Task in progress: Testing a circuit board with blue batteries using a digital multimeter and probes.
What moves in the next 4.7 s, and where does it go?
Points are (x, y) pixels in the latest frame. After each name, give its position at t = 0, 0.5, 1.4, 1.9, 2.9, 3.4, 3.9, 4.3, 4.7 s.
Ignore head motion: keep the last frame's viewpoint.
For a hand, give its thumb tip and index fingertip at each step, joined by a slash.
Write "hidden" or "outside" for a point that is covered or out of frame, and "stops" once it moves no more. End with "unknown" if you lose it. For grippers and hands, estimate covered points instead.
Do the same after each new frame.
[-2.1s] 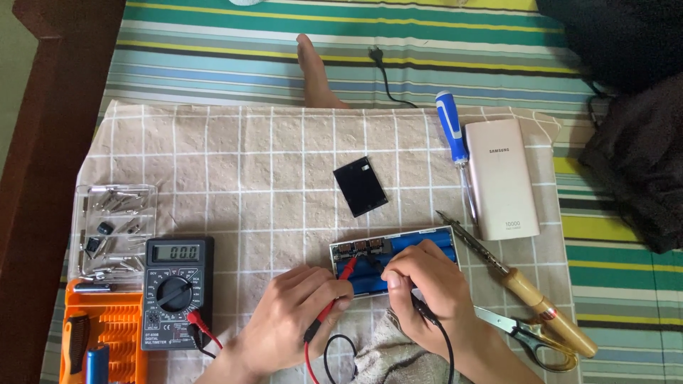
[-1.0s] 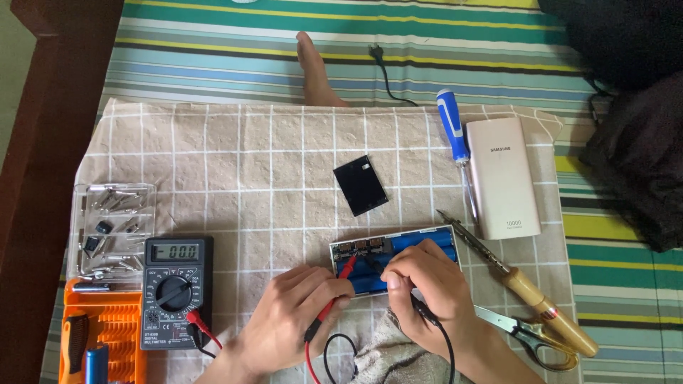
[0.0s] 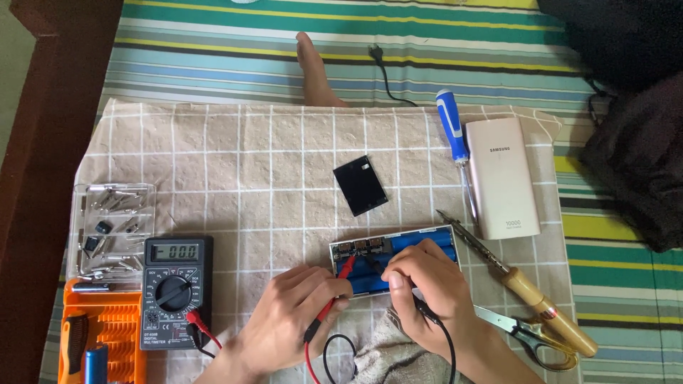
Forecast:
black multimeter probe: (408, 291) (409, 292) (410, 291) (410, 291) (412, 291) (423, 294) (420, 289) stops
left hand: (346, 298)/(348, 296) (347, 297)/(349, 295) (350, 299)/(353, 294) (349, 298)/(352, 294) (349, 302)/(354, 296) (351, 302)/(356, 298) (349, 298)/(357, 289) (345, 293)/(363, 279) (346, 296)/(361, 282)
right hand: (394, 278)/(386, 284) (394, 276)/(387, 282) (394, 277)/(388, 282) (395, 277)/(389, 282) (397, 276)/(391, 283) (416, 276)/(407, 288) (412, 270)/(402, 277) stops

